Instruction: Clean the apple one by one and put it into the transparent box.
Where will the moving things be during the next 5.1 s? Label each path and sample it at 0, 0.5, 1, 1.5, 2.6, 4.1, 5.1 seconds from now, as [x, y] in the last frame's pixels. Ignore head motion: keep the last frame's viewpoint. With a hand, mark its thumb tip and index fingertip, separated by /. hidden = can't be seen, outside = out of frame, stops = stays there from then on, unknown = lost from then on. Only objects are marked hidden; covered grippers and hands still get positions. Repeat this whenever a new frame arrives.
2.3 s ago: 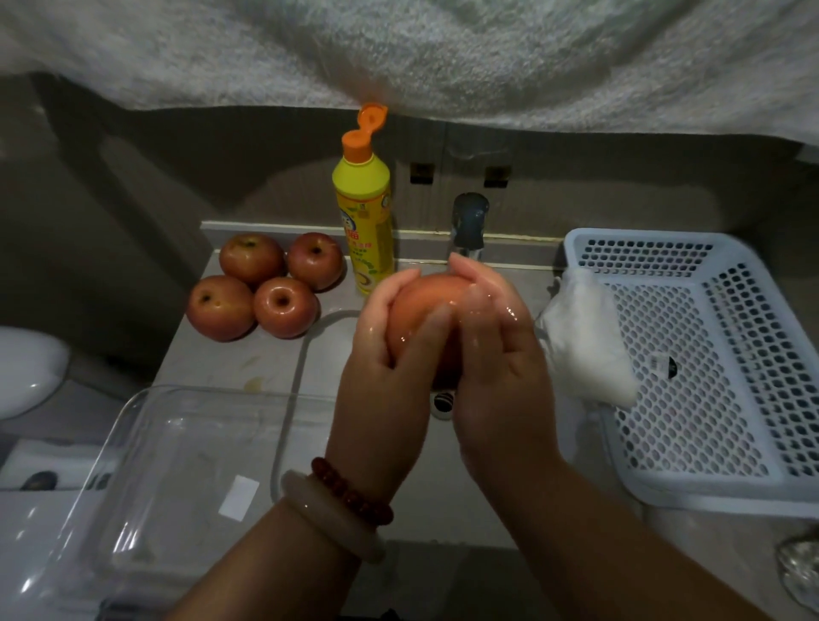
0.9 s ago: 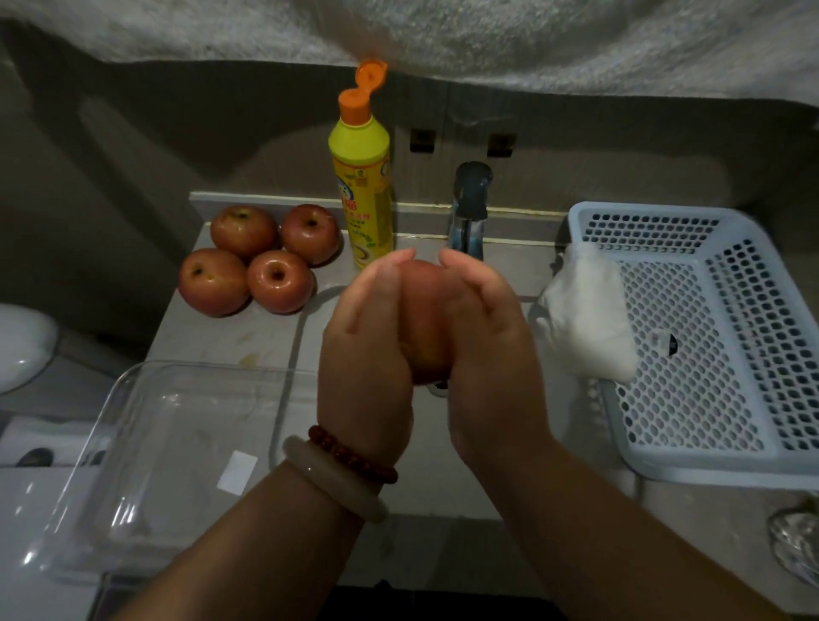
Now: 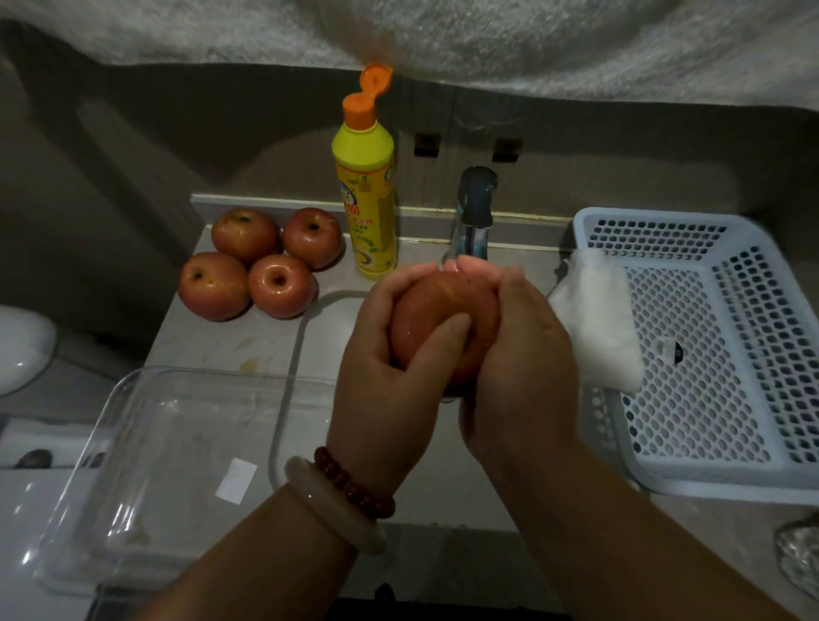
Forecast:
red apple: [444, 328] [448, 331] [442, 318] [447, 337] [465, 323] [448, 317] [459, 307]
left hand: [474, 320]/[453, 260] [483, 301]/[453, 263] [461, 285]/[442, 251] [461, 303]/[448, 271] [495, 306]/[464, 253] [486, 341]/[446, 280] [501, 331]/[462, 280]
right hand: [491, 269]/[453, 261] [489, 268]/[457, 263] [470, 270]/[455, 252] [484, 265]/[454, 266] [519, 271]/[488, 254] [485, 209]/[477, 195] [485, 223]/[504, 176]

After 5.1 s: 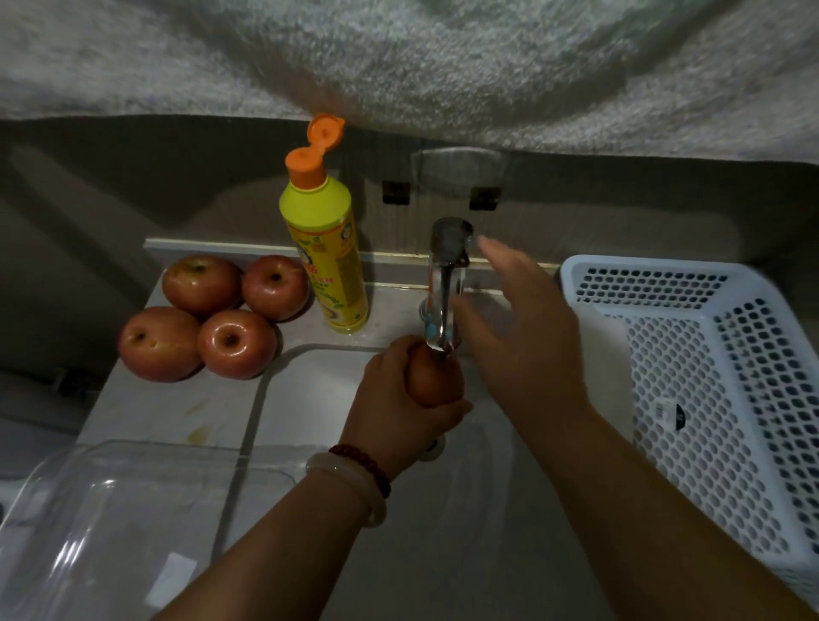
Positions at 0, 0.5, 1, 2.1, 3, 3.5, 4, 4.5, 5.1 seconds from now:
red apple: [431, 376] [427, 398] stops
left hand: [478, 408]/[436, 342] [431, 362]/[437, 351] [430, 361]/[440, 359] [420, 355]/[421, 358] [423, 359]/[431, 357] [428, 360]/[433, 357] [454, 376]/[433, 354] [430, 365]/[441, 360] [429, 358]/[431, 350]
right hand: [456, 290]/[477, 236] [426, 365]/[405, 363] [437, 360]/[422, 358] [440, 358]/[425, 360] [432, 363]/[420, 367] [437, 368]/[420, 370] [447, 364]/[428, 364] [442, 361]/[426, 360] [430, 364]/[422, 359]

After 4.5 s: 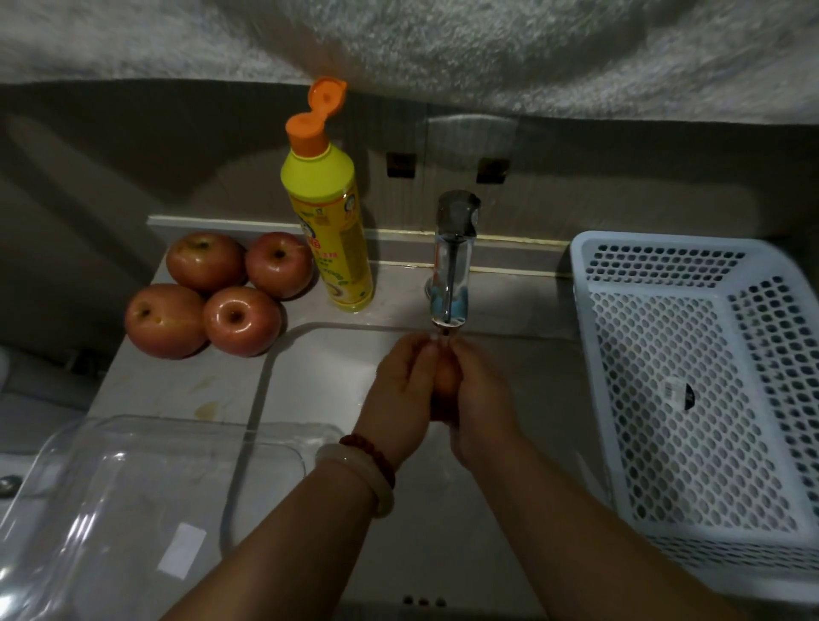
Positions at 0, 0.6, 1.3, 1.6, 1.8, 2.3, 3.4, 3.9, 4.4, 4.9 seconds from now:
red apple: [439, 380] [437, 378] [434, 384] [433, 375] [430, 374] [421, 382] [400, 422] [385, 418] [370, 422] [373, 440]
white paper towel: hidden hidden hidden hidden hidden [483, 431] [483, 431] [459, 448] [516, 436] [484, 466]
left hand: [435, 341]/[446, 337] [434, 334]/[436, 327] [423, 331]/[432, 329] [427, 335]/[419, 330] [448, 341]/[433, 333] [449, 370]/[412, 330] [432, 406]/[388, 358] [415, 401]/[375, 354] [399, 401]/[364, 348] [402, 419]/[363, 361]
right hand: [447, 339]/[431, 337] [435, 341]/[427, 337] [431, 341]/[423, 331] [441, 337]/[420, 338] [456, 335]/[436, 326] [472, 253]/[475, 197] [451, 430]/[473, 382] [466, 398]/[480, 385] [466, 367]/[543, 329] [473, 375]/[476, 373]

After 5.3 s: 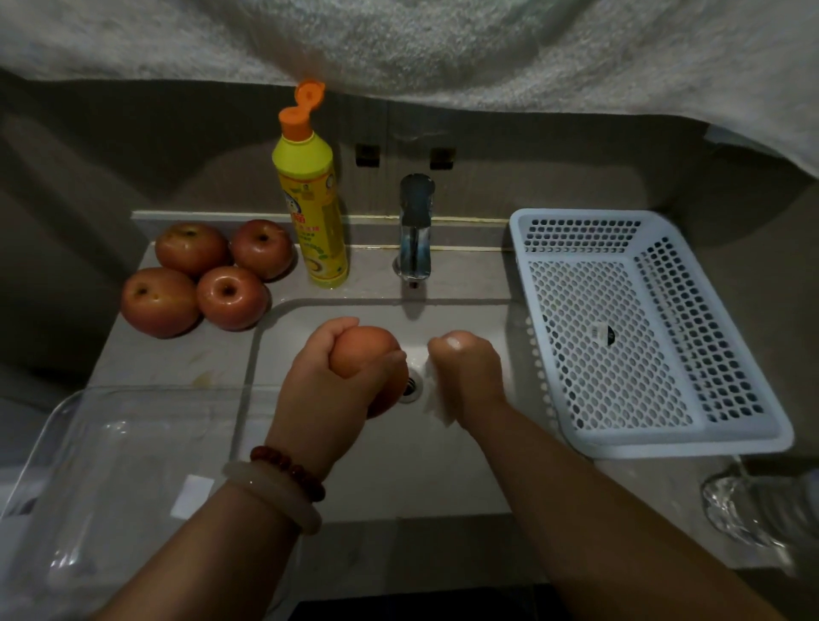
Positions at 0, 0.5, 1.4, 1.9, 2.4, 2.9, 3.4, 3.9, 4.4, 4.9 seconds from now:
red apple: [369, 370] [375, 381] [373, 375] [367, 370] [357, 358] [373, 362] [382, 345] [390, 338] [386, 332] [387, 327]
white paper towel: [442, 379] [449, 395] [452, 369] [441, 381] [392, 325] [379, 314] [399, 282] [399, 258] [382, 241] [328, 189]
left hand: [392, 348]/[356, 308] [405, 364]/[365, 320] [405, 358]/[363, 315] [396, 356]/[358, 313] [382, 333]/[352, 309] [374, 335]/[372, 305] [382, 315]/[381, 288] [375, 297]/[389, 282] [393, 290]/[408, 277] [357, 266]/[398, 269]
right hand: [438, 344]/[433, 364] [434, 349]/[437, 366] [425, 347]/[432, 346] [431, 375]/[436, 386] [411, 326]/[420, 291] [405, 291]/[392, 302] [420, 277]/[404, 280] [412, 272]/[418, 256] [419, 263]/[412, 247] [380, 277]/[385, 245]

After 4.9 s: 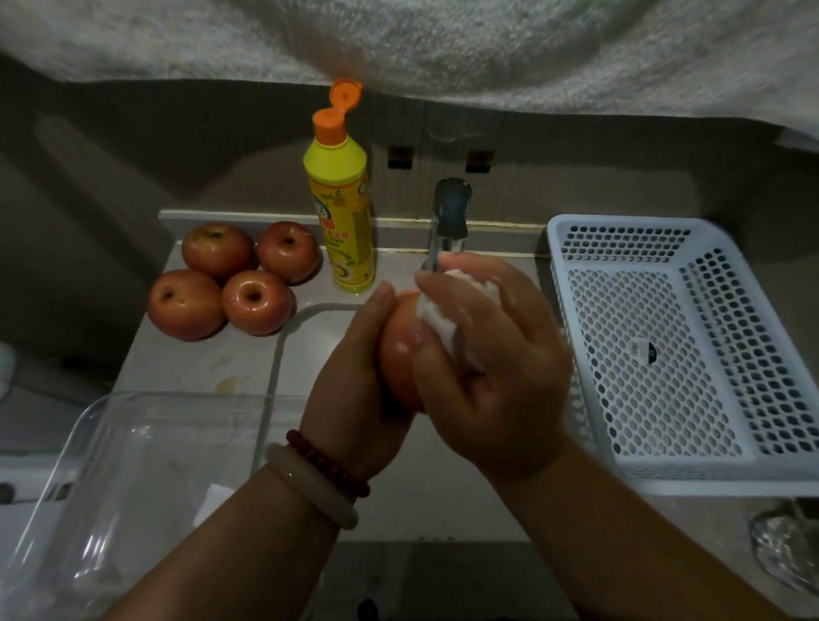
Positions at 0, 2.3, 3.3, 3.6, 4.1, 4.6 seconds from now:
red apple: [425, 352] [440, 344] [480, 316] [449, 325] [424, 324] [459, 331]
white paper towel: [456, 314] hidden [574, 270] [534, 302] [522, 317] [575, 301]
left hand: [395, 287]/[437, 289] [512, 359]/[481, 259] [534, 362]/[486, 227] [505, 364]/[454, 251] [457, 326]/[418, 257] [492, 337]/[455, 271]

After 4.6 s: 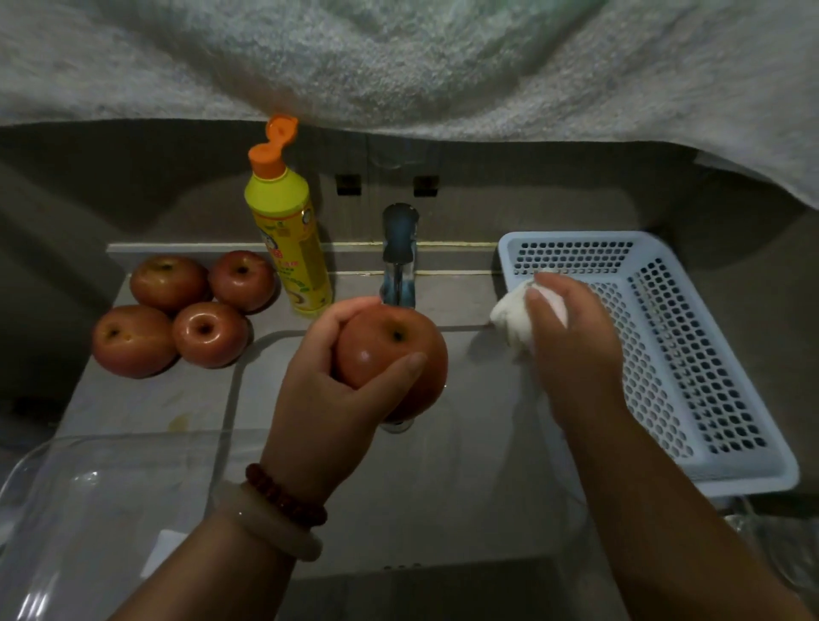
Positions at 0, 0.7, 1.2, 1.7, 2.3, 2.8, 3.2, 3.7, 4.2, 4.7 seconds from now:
red apple: [390, 361] [372, 364] [345, 403] [342, 411] [341, 399] [397, 384] [358, 386] [186, 460] [145, 476] [168, 465]
white paper towel: [525, 316] [403, 456] [403, 456] [425, 420] [497, 345] [503, 316] [497, 325] stops
left hand: [419, 366]/[387, 300] [400, 379]/[379, 300] [369, 399]/[335, 347] [365, 412]/[330, 359] [379, 406]/[338, 342] [431, 382]/[391, 324] [388, 387]/[338, 326] [202, 497]/[132, 418] [140, 511]/[116, 454] [127, 420]/[117, 381]
right hand: [532, 290]/[539, 265] [493, 292]/[481, 293] [407, 422]/[407, 404] [413, 405]/[419, 408] [520, 297]/[529, 274] [494, 303]/[532, 265] [479, 302]/[525, 239] [170, 518]/[165, 421] [122, 520]/[117, 455] [150, 475]/[162, 410]

